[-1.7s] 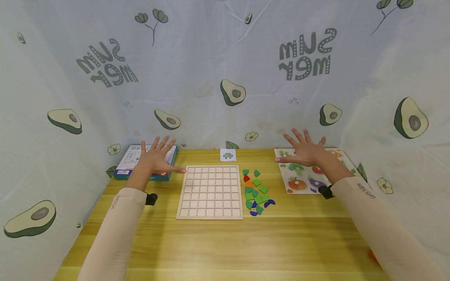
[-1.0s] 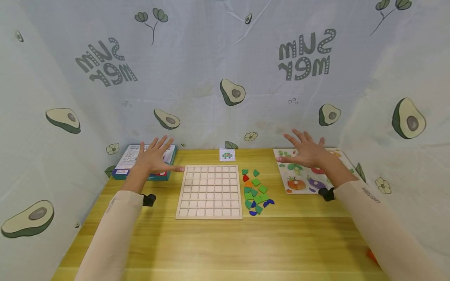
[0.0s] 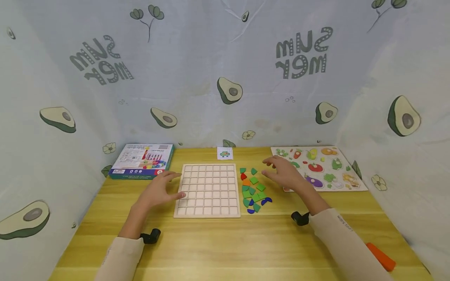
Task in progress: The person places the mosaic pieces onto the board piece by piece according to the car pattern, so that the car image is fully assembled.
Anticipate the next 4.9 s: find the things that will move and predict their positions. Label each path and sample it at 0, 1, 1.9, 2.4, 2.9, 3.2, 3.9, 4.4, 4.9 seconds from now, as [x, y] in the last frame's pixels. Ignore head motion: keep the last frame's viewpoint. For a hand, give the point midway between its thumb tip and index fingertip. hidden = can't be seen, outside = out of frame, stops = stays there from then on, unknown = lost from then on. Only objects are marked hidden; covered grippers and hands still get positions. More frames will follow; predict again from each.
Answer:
dark green quarter-circle tile: [254, 171] [254, 171] [241, 170] [220, 176] [206, 179] [201, 180] stops
left hand: [190, 185] [194, 199] [197, 197] stops
right hand: [271, 168] [263, 171] [250, 172] [229, 177] [214, 181] [210, 181] [209, 182] [221, 178] [247, 177]

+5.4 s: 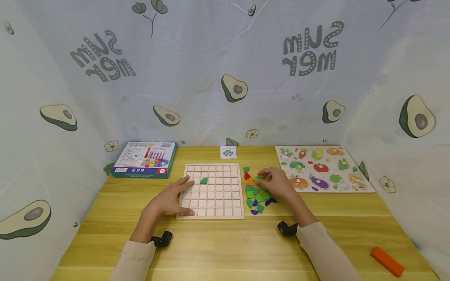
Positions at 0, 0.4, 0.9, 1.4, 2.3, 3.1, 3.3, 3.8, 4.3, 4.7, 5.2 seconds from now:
light green square tile: [257, 180] [257, 180] [257, 180] [252, 179] [225, 178] [211, 180] stops
right hand: [266, 179] [267, 181] [267, 181] [263, 181] [233, 181] [220, 182] [220, 181] [222, 180] [234, 176] [248, 171] [254, 171]

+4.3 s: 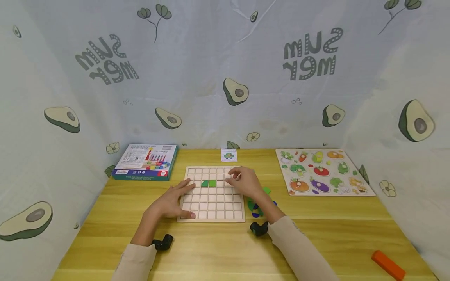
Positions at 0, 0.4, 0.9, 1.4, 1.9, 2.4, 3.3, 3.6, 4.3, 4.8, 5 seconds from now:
dark green quarter-circle tile: [247, 172] [247, 172] [247, 172] [252, 172] [254, 173] [256, 173] [252, 172] [247, 174] [227, 179] [220, 182] [220, 182]
right hand: [235, 178] [249, 173] [255, 173] [262, 173] [264, 174] [264, 175] [260, 175] [254, 176] [235, 181] [228, 184] [227, 184]

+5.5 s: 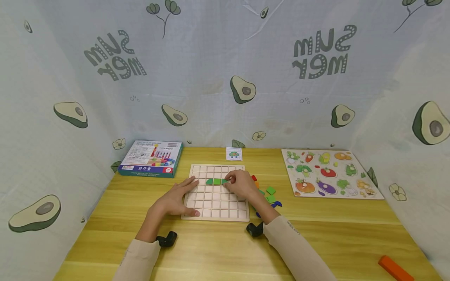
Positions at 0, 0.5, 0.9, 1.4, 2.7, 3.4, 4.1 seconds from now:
dark green quarter-circle tile: [261, 194] [261, 194] [261, 194] [261, 194] [261, 190] [255, 185] [229, 185]
right hand: [232, 184] [240, 179] [256, 181] [267, 188] [270, 192] [265, 187] [240, 188]

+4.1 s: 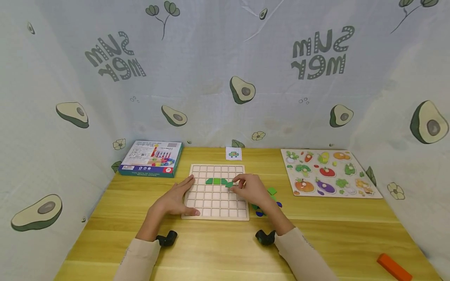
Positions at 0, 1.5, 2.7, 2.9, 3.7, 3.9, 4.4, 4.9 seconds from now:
dark green quarter-circle tile: [229, 184] [201, 187] stops
light green square tile: [272, 190] [272, 190] hidden hidden [271, 190] [270, 190] [268, 186] [256, 182]
right hand: [239, 187] [210, 188] [251, 185] [263, 184] [281, 191] [280, 192] [277, 189] [265, 185]

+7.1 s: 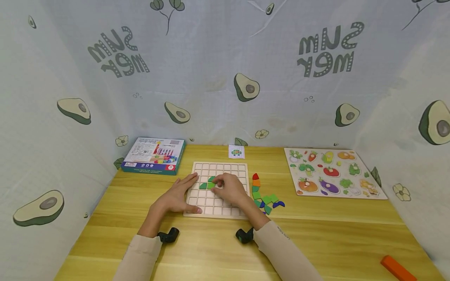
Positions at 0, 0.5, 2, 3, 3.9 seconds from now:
orange square tile: [256, 183] [256, 183] [260, 183] [265, 184] [250, 180]
right hand: [219, 188] [222, 187] [271, 182] [276, 186] [260, 182]

